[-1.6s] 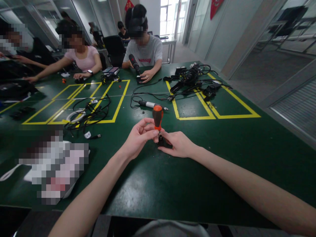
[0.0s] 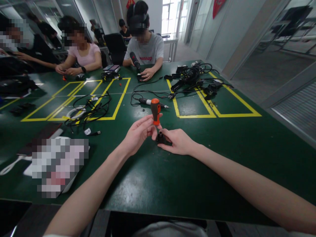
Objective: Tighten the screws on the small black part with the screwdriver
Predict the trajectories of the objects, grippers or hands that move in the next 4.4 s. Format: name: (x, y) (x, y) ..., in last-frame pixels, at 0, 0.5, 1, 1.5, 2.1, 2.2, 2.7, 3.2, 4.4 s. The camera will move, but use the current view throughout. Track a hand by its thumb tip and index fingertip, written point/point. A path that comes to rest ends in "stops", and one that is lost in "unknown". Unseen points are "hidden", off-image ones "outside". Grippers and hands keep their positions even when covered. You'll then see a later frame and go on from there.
left hand: (156, 120)/(161, 120) (156, 120)/(160, 118) (157, 122)/(161, 118) (161, 126)/(163, 123) (160, 125)/(163, 122) (159, 124)/(161, 122) (153, 117)/(160, 124) stops

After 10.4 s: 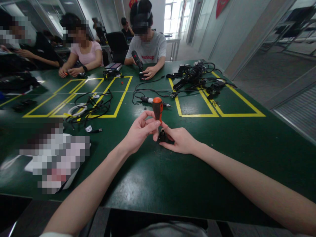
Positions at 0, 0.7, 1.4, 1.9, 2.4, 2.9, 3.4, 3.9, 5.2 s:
orange and black screwdriver: (158, 113) (159, 118) (160, 114) (155, 112) (157, 115) (158, 113) (159, 116) (154, 116) (152, 120)
small black part: (165, 138) (165, 139) (164, 138) (164, 138) (165, 138) (164, 137) (164, 137) (165, 137) (159, 144)
left hand: (163, 121)/(158, 118) (169, 128)/(161, 123) (170, 115)/(160, 123) (166, 111)/(150, 85) (171, 118)/(160, 98) (165, 111)/(167, 102) (164, 121)/(163, 96) (159, 126)/(152, 100) (157, 127)/(152, 100)
right hand: (160, 143)/(160, 136) (159, 143)/(160, 136) (159, 143)/(159, 136) (159, 142)/(159, 134) (159, 143)/(159, 135) (159, 142)/(159, 134) (159, 142)/(159, 135) (159, 143)/(159, 136) (168, 156)/(168, 157)

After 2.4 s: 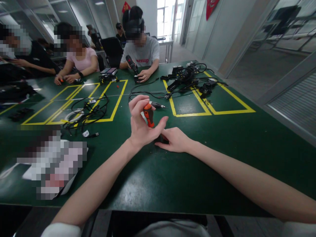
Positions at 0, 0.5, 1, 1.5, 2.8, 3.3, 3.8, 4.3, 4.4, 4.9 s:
orange and black screwdriver: (150, 117) (151, 115) (151, 118) (146, 119) (144, 122) (143, 121) (146, 121) stops
small black part: (161, 139) (160, 137) (161, 138) (161, 137) (155, 145) (156, 144) (158, 143) stops
left hand: (163, 120)/(150, 101) (157, 112)/(158, 104) (156, 122)/(153, 99) (152, 128)/(142, 103) (150, 129)/(143, 103) (147, 127)/(142, 105) (156, 128)/(152, 119) (149, 126)/(154, 126) (146, 124)/(155, 127) (142, 119)/(153, 126)
right hand: (155, 144)/(155, 136) (155, 143)/(155, 135) (155, 143)/(155, 136) (155, 144)/(155, 137) (164, 156)/(165, 157) (159, 149)/(164, 147) (158, 151)/(156, 144) (155, 148)/(155, 144) stops

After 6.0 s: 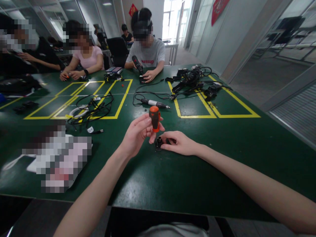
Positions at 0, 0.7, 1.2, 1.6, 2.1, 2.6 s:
left hand: (154, 118)/(162, 123) (156, 119)/(163, 118) (164, 127)/(160, 121) (169, 131)/(159, 124) (165, 128)/(150, 102) (162, 121)/(157, 107)

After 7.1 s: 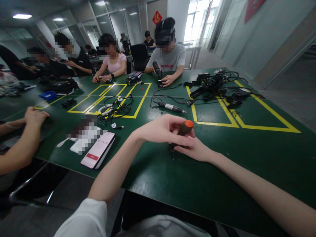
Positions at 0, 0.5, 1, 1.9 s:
orange and black screwdriver: (185, 130) (170, 125) (169, 123) (170, 120)
left hand: (197, 149)/(192, 141) (179, 134)/(173, 127) (174, 132)/(176, 131) (166, 122)/(178, 129)

